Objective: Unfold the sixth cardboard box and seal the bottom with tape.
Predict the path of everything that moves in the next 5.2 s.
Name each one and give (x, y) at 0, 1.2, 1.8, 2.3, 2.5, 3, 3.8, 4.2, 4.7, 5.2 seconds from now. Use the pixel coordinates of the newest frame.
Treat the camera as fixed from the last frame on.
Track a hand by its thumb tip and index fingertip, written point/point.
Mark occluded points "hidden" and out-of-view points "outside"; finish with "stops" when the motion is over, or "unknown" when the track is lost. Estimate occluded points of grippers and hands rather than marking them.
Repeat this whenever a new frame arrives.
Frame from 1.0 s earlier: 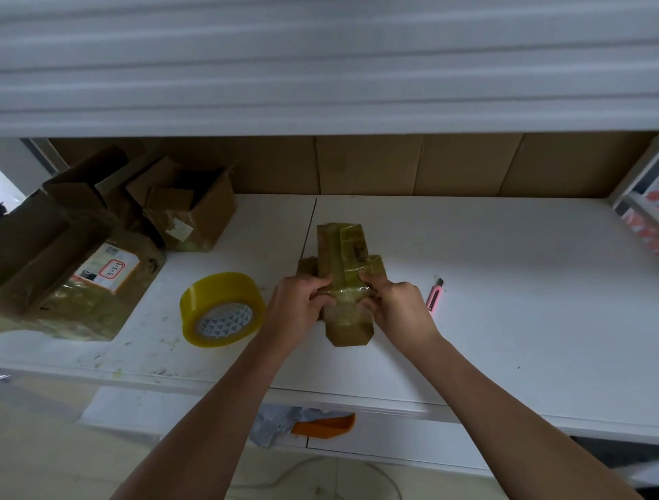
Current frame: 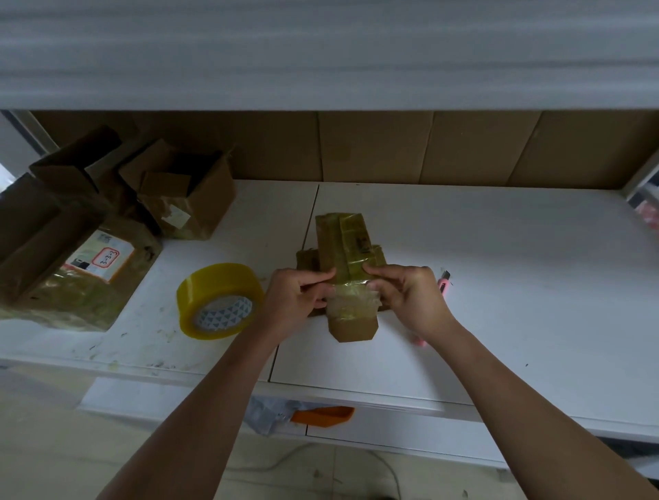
small taped cardboard box: (345, 270) (343, 269) (358, 219) (357, 244) (357, 249) (361, 254) (361, 247) (319, 212) (250, 199) (238, 213)
left hand: (331, 287)/(336, 268) (335, 282)/(338, 270) (339, 255)/(325, 214) (361, 246)/(339, 230) (352, 254)/(333, 245) (337, 269)/(321, 226) (323, 262)/(329, 270) (272, 227)/(279, 225) (194, 206)/(198, 202) (205, 207)/(198, 213)
right hand: (371, 281)/(366, 266) (357, 281)/(358, 275) (372, 266)/(401, 201) (374, 248)/(385, 242) (367, 250)/(384, 257) (378, 276)/(388, 269) (395, 263)/(384, 276) (359, 219)/(347, 223) (290, 196)/(277, 204) (267, 205)/(264, 214)

